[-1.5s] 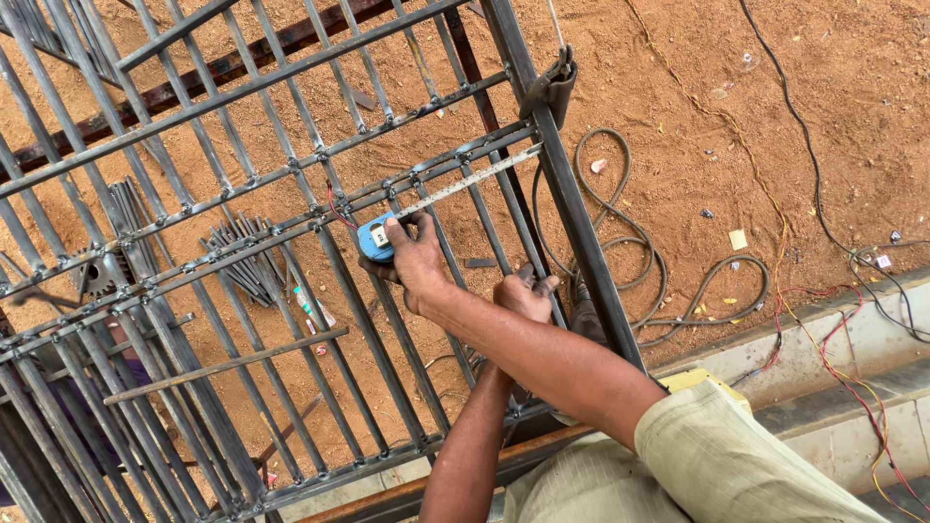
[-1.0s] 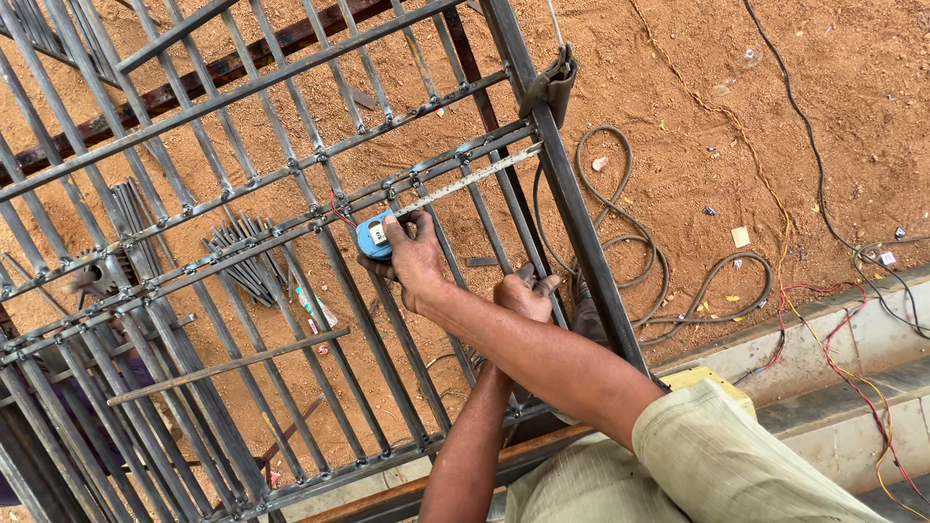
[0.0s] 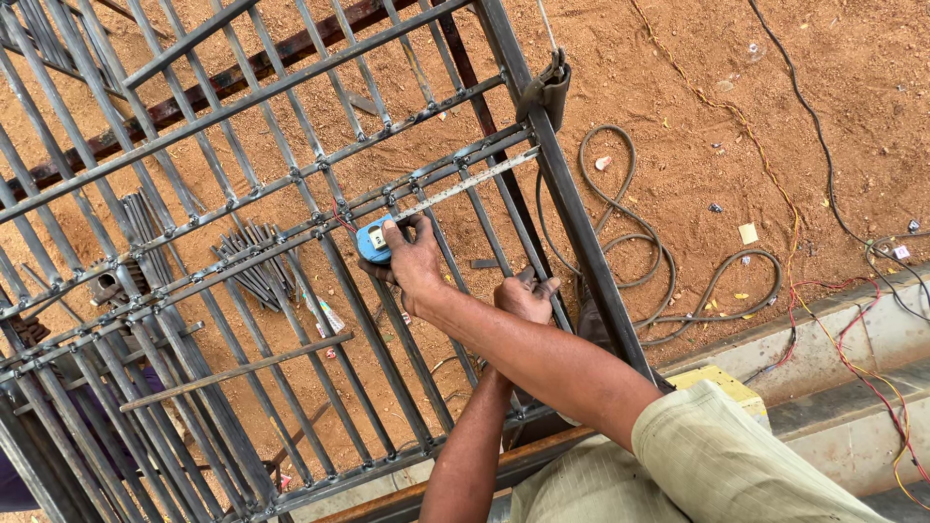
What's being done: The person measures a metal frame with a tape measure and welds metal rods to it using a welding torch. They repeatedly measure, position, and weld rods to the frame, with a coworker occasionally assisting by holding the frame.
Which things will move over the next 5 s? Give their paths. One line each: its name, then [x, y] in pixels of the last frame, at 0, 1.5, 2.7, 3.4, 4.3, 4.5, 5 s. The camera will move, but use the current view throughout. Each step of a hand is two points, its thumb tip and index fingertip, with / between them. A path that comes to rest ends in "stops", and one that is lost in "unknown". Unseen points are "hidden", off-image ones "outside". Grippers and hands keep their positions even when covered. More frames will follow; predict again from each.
blue tape measure: [376, 241] [377, 241] [375, 247] [380, 243] [402, 231] stops
right hand: [388, 228]/[397, 223] [387, 230]/[395, 223] [378, 236]/[393, 221] [395, 206]/[407, 197] [508, 157]/[525, 144] [503, 154]/[520, 145] [497, 150]/[513, 144]

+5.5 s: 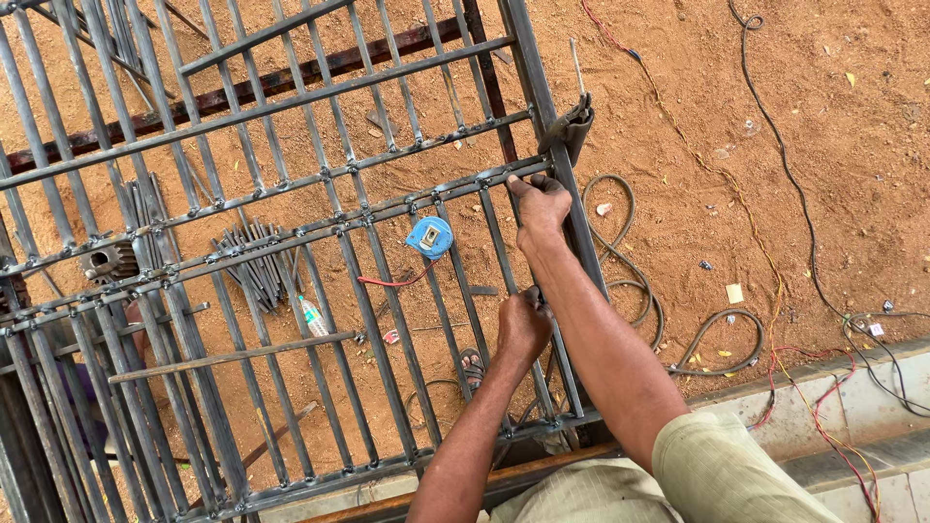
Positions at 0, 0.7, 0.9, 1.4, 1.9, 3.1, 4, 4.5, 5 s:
black welding electrode holder: [574, 128] [574, 128] [570, 118] [642, 168] [578, 213] [565, 211] stops
grey metal rod: [545, 296] [543, 293] [543, 291] [569, 295] [551, 285] stops
left hand: [547, 304]/[542, 315] [555, 296]/[543, 296] [554, 293]/[543, 294] [577, 302]/[570, 304] [557, 290]/[552, 288] [553, 292]/[549, 279] [559, 290]/[555, 286] stops
right hand: [511, 181]/[528, 178] [585, 153]/[612, 125] [568, 139]/[568, 125] [617, 184]/[644, 156] [561, 247]/[598, 178] [551, 252]/[585, 182] [544, 252]/[573, 183] stops

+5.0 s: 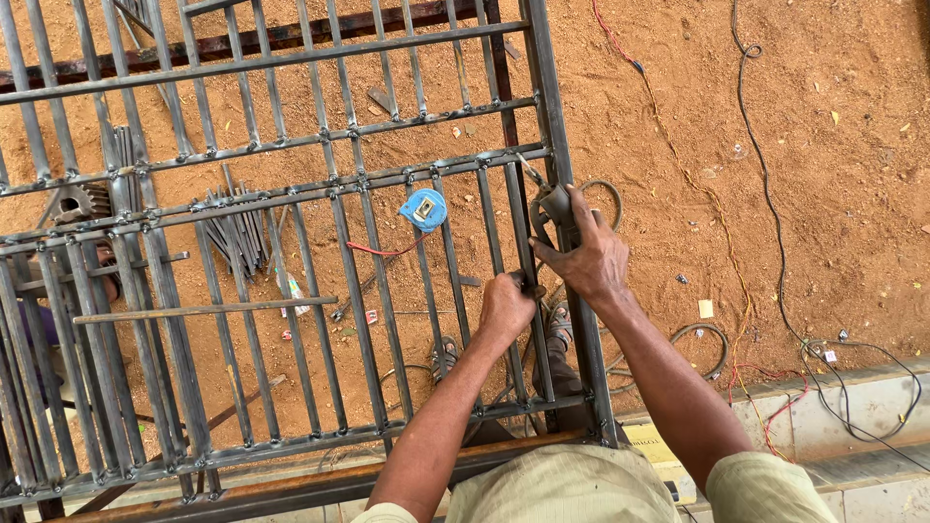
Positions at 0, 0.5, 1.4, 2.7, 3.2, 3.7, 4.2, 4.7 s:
black welding electrode holder: [555, 209] [566, 227] [546, 227] [613, 278] [612, 292] [619, 277] stops
grey metal rod: [529, 282] [538, 293] [530, 289] [514, 255] [515, 248] [506, 242] [512, 228] [510, 221]
left hand: [541, 289]/[536, 287] [540, 298]/[531, 296] [541, 293]/[534, 290] [524, 256]/[517, 254] [526, 256]/[513, 255] [512, 247]/[496, 236] [524, 255]/[469, 214] [527, 247]/[493, 239]
right hand: [532, 246]/[572, 183] [542, 260]/[583, 201] [531, 256]/[569, 202] [585, 255]/[594, 237] [578, 266]/[585, 245] [589, 316]/[608, 292] [590, 335]/[593, 322] [546, 367]/[545, 345]

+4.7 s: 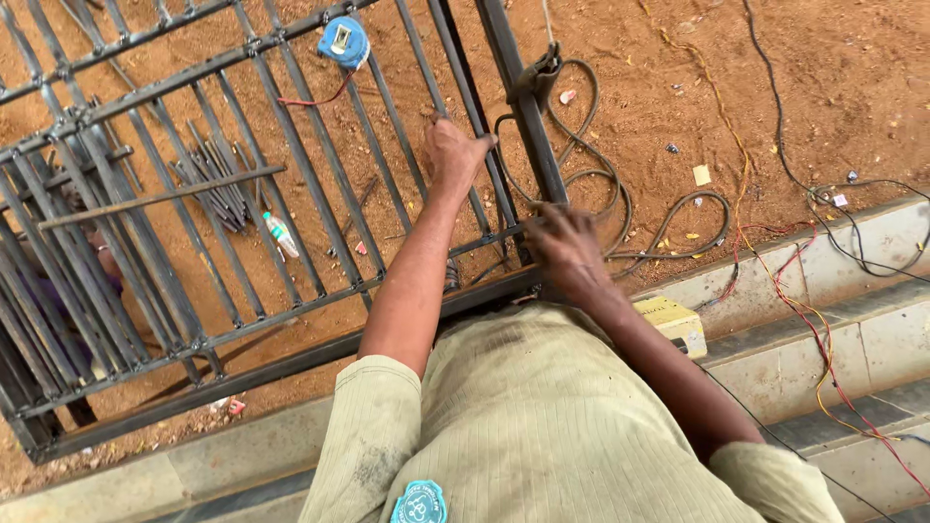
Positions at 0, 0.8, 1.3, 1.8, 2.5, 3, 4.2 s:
blue tape measure: [344, 42] [344, 42] [343, 71] [520, 304] [491, 223] [448, 178] [428, 189]
grey metal rod: [475, 113] [497, 124] [453, 137] [475, 87] [475, 87] [475, 87] [499, 86]
left hand: [497, 137]/[463, 137] [457, 93]/[423, 80] [362, 103]/[334, 95] [465, 243]/[462, 187] [450, 236]/[459, 194] [409, 196]/[395, 187] [397, 206]/[383, 196]
right hand: [532, 243]/[528, 222] [536, 265]/[528, 236] [515, 251]/[512, 235] [468, 214]/[451, 224] [508, 207]/[506, 196] [581, 180]/[592, 162] [543, 202]/[555, 192]

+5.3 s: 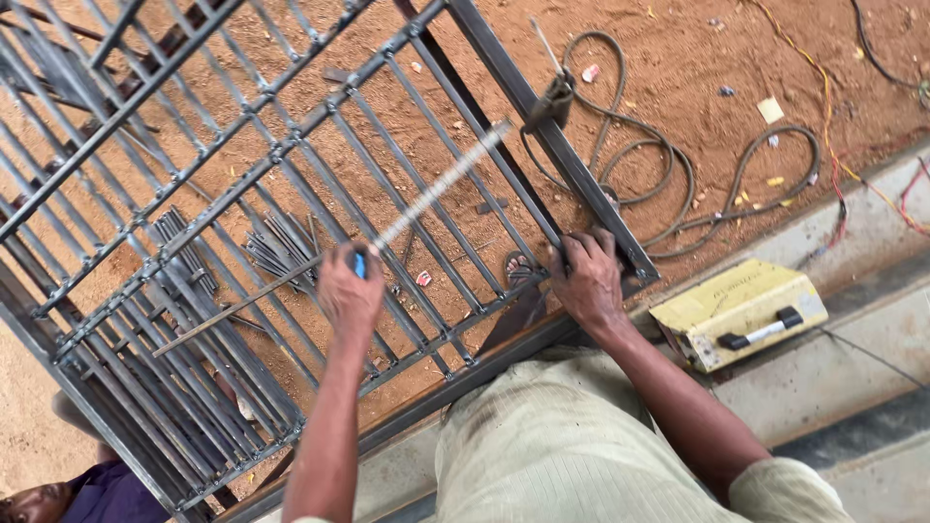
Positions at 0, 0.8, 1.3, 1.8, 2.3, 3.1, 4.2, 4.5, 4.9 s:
blue tape measure: [357, 264] [319, 165] [322, 163] [372, 227] [411, 260] [391, 267] stops
black welding electrode holder: [554, 100] [554, 100] [554, 100] [554, 100] [554, 100] [554, 100] [690, 254] [619, 292] [599, 303]
grey metal rod: [491, 148] [495, 152] [496, 147] [495, 128] [505, 123] [495, 124] [500, 126] stops
left hand: [373, 253]/[362, 255] [329, 156]/[320, 156] [330, 157]/[317, 153] [389, 226]/[364, 204] [445, 255]/[406, 226] [522, 140]/[487, 130] [515, 137]/[506, 143] [519, 139]/[508, 144] [519, 144]/[507, 147]
right hand: [552, 250]/[564, 238] [554, 243]/[564, 229] [558, 243]/[568, 228] [566, 228]/[572, 221] [575, 224]/[582, 215] [626, 123]/[636, 88] [661, 269]/[712, 222] [590, 314]/[637, 259] [578, 322]/[621, 261]

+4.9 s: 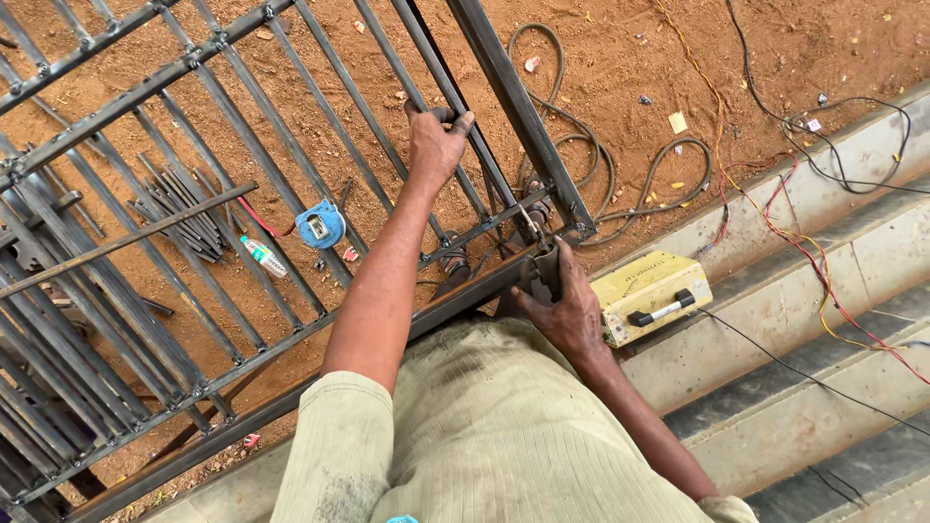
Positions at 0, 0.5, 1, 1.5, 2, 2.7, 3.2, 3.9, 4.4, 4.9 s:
black welding electrode holder: [542, 272] [541, 274] [545, 269] [551, 266] [556, 263] [552, 264] [551, 266] [615, 240] [685, 143] [583, 62]
left hand: [472, 120]/[458, 123] [472, 122]/[469, 130] [478, 121]/[473, 132] [479, 122]/[469, 121] [477, 123]/[467, 126] [479, 126]/[468, 130] [478, 123]/[466, 127] [476, 125]/[465, 130] [486, 122]/[465, 123] [467, 139]/[442, 131]
right hand: [515, 296]/[560, 238] [512, 293]/[558, 237] [517, 291]/[560, 236] [521, 292]/[566, 236] [524, 290]/[570, 232] [522, 291]/[564, 231] [521, 292]/[559, 235] [571, 264]/[617, 215] [647, 166]/[674, 142] [553, 98]/[556, 74]

